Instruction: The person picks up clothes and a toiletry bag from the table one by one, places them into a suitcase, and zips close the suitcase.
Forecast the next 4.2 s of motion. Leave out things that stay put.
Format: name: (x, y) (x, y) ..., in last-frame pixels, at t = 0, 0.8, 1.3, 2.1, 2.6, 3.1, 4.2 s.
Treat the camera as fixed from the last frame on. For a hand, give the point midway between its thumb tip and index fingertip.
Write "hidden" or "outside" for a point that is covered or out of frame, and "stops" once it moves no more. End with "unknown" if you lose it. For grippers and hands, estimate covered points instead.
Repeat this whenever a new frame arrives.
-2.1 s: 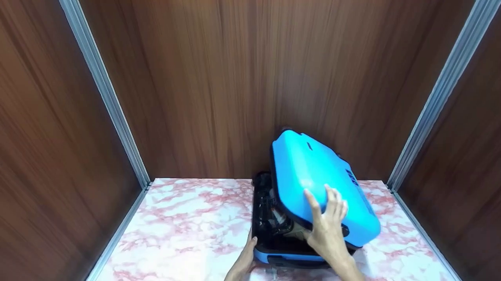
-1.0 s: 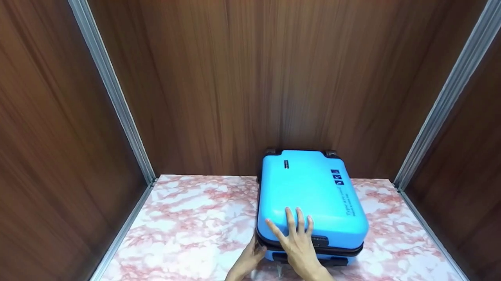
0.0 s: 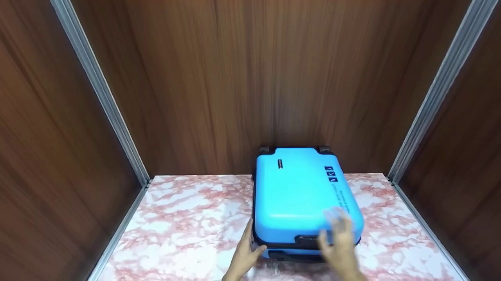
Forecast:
right hand: (326, 218) (360, 211) (363, 223) (360, 235) (352, 241) (353, 243) (350, 253)

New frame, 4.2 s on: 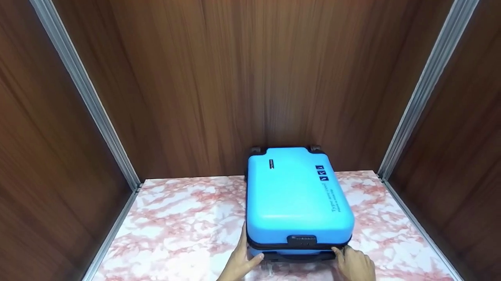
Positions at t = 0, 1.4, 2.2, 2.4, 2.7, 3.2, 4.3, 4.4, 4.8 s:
left hand: (257, 232) (256, 232) (254, 234) (253, 234) (252, 235) (254, 233) (248, 231) (246, 230) (246, 209)
right hand: (343, 251) (299, 257) (279, 254) (275, 255) (269, 256) (262, 257) (259, 261) (267, 261) (345, 209)

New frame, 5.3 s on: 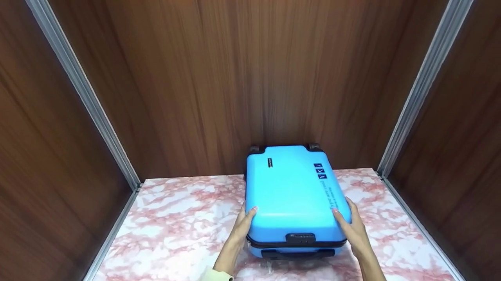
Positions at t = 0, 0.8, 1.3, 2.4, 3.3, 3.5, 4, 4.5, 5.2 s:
blue hard-shell suitcase: (296, 200) (288, 209) (286, 212) (282, 208) (282, 206) (281, 204) stops
left hand: (255, 200) (259, 230) (227, 210) (231, 195) (239, 214) (241, 219) (241, 224) (239, 223) (237, 222)
right hand: (344, 200) (342, 195) (351, 209) (344, 199) (342, 197) (341, 193) (337, 186) (344, 223) (344, 236)

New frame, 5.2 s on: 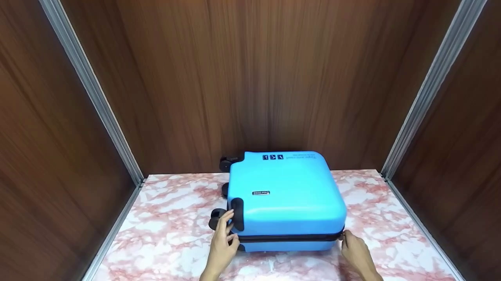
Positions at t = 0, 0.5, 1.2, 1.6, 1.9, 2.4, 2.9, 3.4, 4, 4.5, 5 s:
left hand: (240, 220) (240, 221) (241, 223) (241, 223) (241, 224) (246, 220) (248, 215) (257, 211) stops
right hand: (347, 237) (341, 236) (340, 239) (339, 240) (338, 241) (339, 243) (338, 244) (337, 245) (336, 243) (335, 244) (297, 247)

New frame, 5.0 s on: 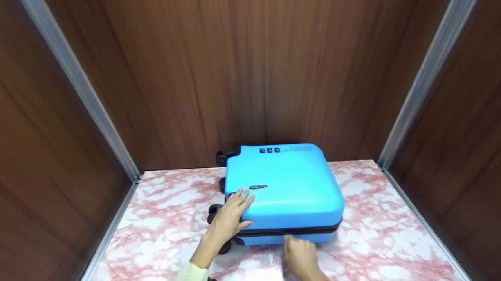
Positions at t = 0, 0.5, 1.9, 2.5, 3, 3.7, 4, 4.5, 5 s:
left hand: (259, 206) (258, 206) (258, 206) (258, 205) (238, 197) (235, 202) (250, 219) (239, 186) (241, 163)
right hand: (296, 239) (274, 239) (244, 244) (240, 240) (302, 221) (331, 194) (341, 187) (338, 196) (329, 199)

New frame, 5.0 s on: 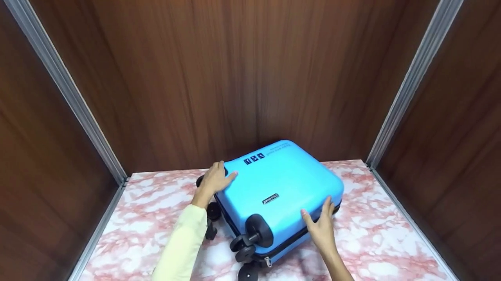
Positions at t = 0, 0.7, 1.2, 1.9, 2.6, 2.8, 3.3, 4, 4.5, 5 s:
blue hard-shell suitcase: (278, 200) (267, 195) stops
left hand: (233, 164) (228, 183) (225, 192) (227, 194) (228, 196) (229, 196) (233, 195) stops
right hand: (321, 199) (319, 177) (310, 176) (306, 180) (315, 193) (313, 209) (314, 217) (312, 220) (321, 220) (315, 223)

